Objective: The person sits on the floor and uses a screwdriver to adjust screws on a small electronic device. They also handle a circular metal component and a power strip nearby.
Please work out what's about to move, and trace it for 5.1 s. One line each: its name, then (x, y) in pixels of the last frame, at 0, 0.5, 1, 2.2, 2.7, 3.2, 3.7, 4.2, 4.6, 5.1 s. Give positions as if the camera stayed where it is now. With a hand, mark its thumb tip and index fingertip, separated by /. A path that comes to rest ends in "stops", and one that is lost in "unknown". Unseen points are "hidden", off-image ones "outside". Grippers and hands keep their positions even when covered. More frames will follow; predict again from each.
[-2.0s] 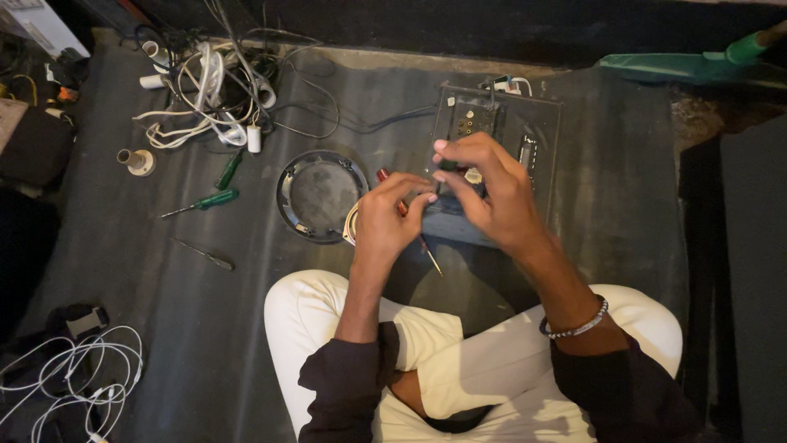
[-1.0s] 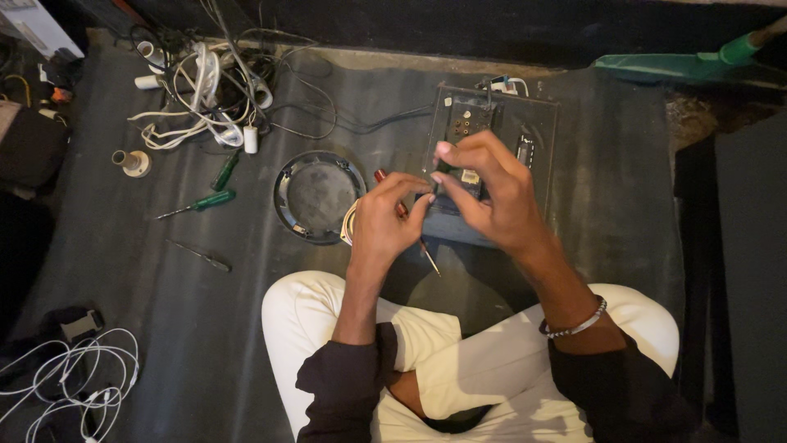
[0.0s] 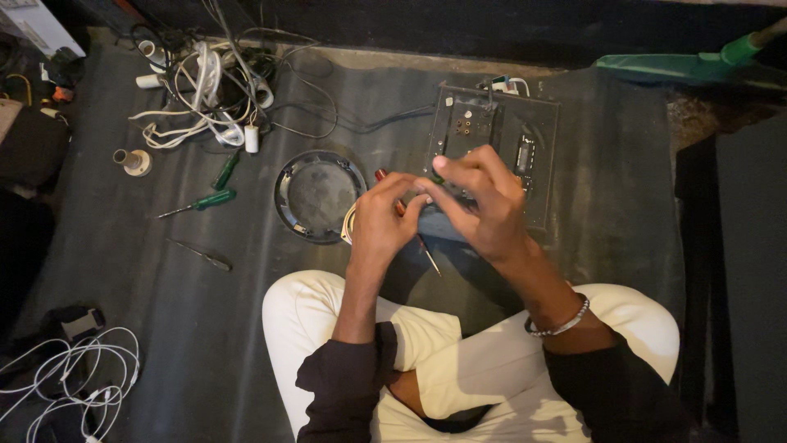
green-handled screwdriver: (437, 178) (432, 172) (430, 174) (447, 171) (439, 170) (433, 172) (448, 163) (442, 169) (436, 172) (437, 175)
left hand: (425, 197)/(422, 184) (426, 196)/(423, 185) (425, 196)/(422, 186) (434, 215)/(424, 190) stops
right hand: (424, 187)/(443, 158) (431, 180)/(440, 154) (435, 183)/(427, 163) (432, 174)/(450, 147) (439, 174)/(432, 145) (433, 178)/(433, 149) (441, 168)/(451, 134) (435, 173)/(441, 148) (439, 171)/(428, 149) (430, 176)/(433, 152)

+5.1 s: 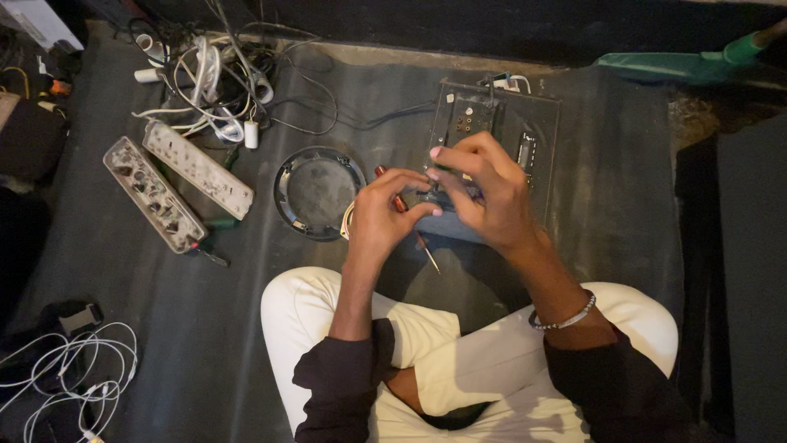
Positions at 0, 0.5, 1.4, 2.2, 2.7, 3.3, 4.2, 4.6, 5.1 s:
green-handled screwdriver: (439, 171) (437, 170) (441, 169) (440, 165) (444, 163) (436, 169) (447, 157) (451, 154) (455, 149)
left hand: (438, 211)/(425, 186) (438, 212)/(424, 186) (437, 210)/(424, 185) (437, 212)/(424, 187) (437, 212)/(424, 186) (438, 212)/(424, 186) (364, 204)/(359, 193) (370, 211)/(359, 206) (380, 210)/(372, 204)
right hand: (432, 173)/(436, 148) (436, 176)/(436, 155) (435, 173)/(444, 150) (434, 175)/(441, 146) (449, 164)/(440, 139) (439, 175)/(430, 152) (443, 163)/(449, 131) (445, 160)/(450, 126) (450, 154)/(455, 120)

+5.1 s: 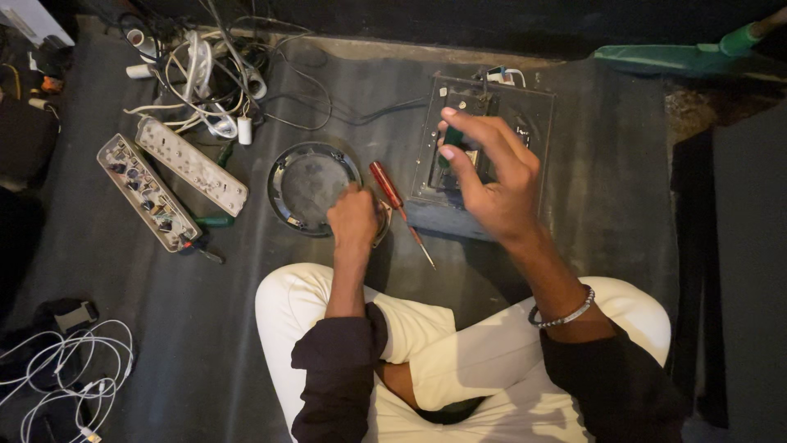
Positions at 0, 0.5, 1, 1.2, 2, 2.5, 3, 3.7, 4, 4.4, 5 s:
green-handled screwdriver: (449, 143) (457, 137) (460, 132) (460, 132) (475, 130) (484, 132) (482, 136) (473, 149) (474, 147) (477, 147) (482, 142)
left hand: (377, 206)/(368, 201) (372, 167)/(374, 158) (415, 177)/(413, 166) (415, 182)/(425, 169) (464, 201)/(467, 187) (463, 198)/(447, 178) (462, 198)/(440, 174) (460, 196)/(441, 179) (462, 196)/(444, 174) (466, 198)/(447, 172) (466, 195)/(442, 165)
right hand: (444, 148)/(449, 114) (450, 144)/(455, 109) (456, 136)/(462, 98) (456, 137)/(459, 97) (466, 134)/(467, 95) (476, 134)/(480, 98) (475, 140)/(476, 105) (464, 152)/(461, 121) (465, 154)/(463, 119) (467, 151)/(465, 118) (474, 151)/(478, 117)

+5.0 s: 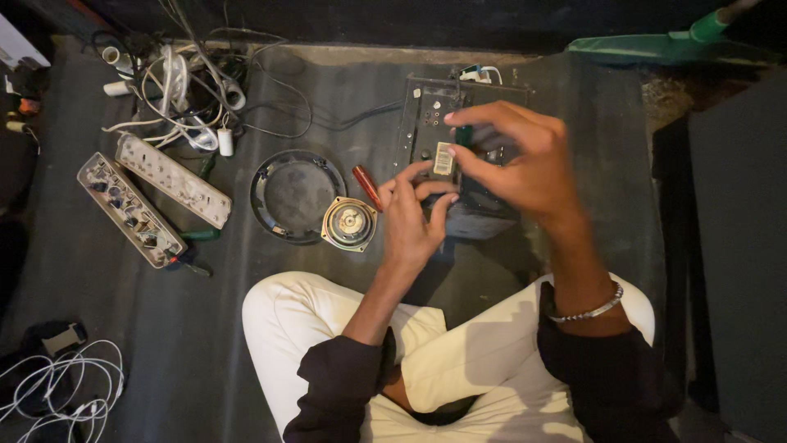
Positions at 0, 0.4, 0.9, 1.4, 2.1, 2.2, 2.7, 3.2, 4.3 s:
green-handled screwdriver: (462, 140) (476, 145) (487, 150) (484, 158) (486, 163) (490, 159) (485, 165) stops
left hand: (452, 194)/(427, 165) (457, 194)/(447, 174) (459, 197)/(459, 187) stops
right hand: (456, 150)/(457, 116) (468, 154)/(474, 128) (470, 158)/(486, 127) (484, 169)/(485, 138) (476, 178)/(487, 148) (472, 171)/(496, 140) (485, 170)/(484, 148) (480, 174)/(472, 152) (473, 171)/(481, 147)

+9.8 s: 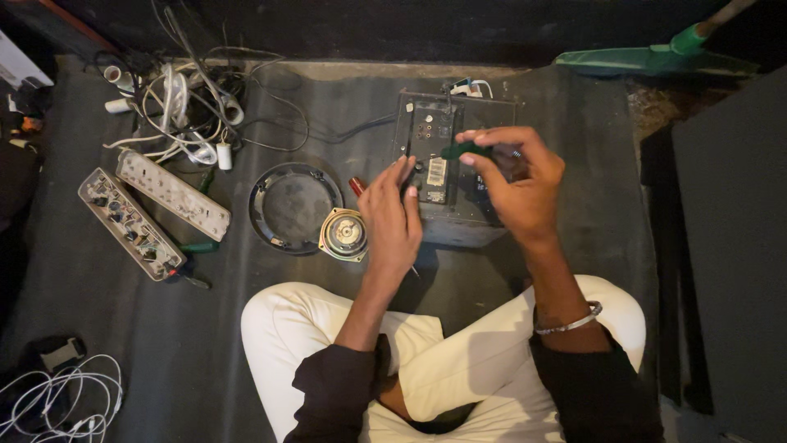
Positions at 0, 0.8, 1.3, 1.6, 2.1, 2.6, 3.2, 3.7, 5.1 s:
green-handled screwdriver: (457, 150) (468, 145) (469, 146) (478, 141) (483, 139) (476, 146) (472, 143) (459, 149) (464, 156)
left hand: (411, 189)/(403, 159) (414, 164)/(416, 139) (422, 169)/(408, 145) (392, 165)/(377, 146) (399, 177)/(395, 159) (421, 213)/(401, 195) (368, 133)/(377, 121) (366, 172)/(367, 166) (354, 222)/(347, 213)
right hand: (466, 156)/(481, 140) (474, 146)/(490, 127) (475, 143)/(492, 123) (487, 137)/(507, 120) (508, 139)/(529, 126) (492, 134)/(510, 120) (472, 142)/(479, 120) (455, 154)/(460, 133) (457, 155)/(465, 132)

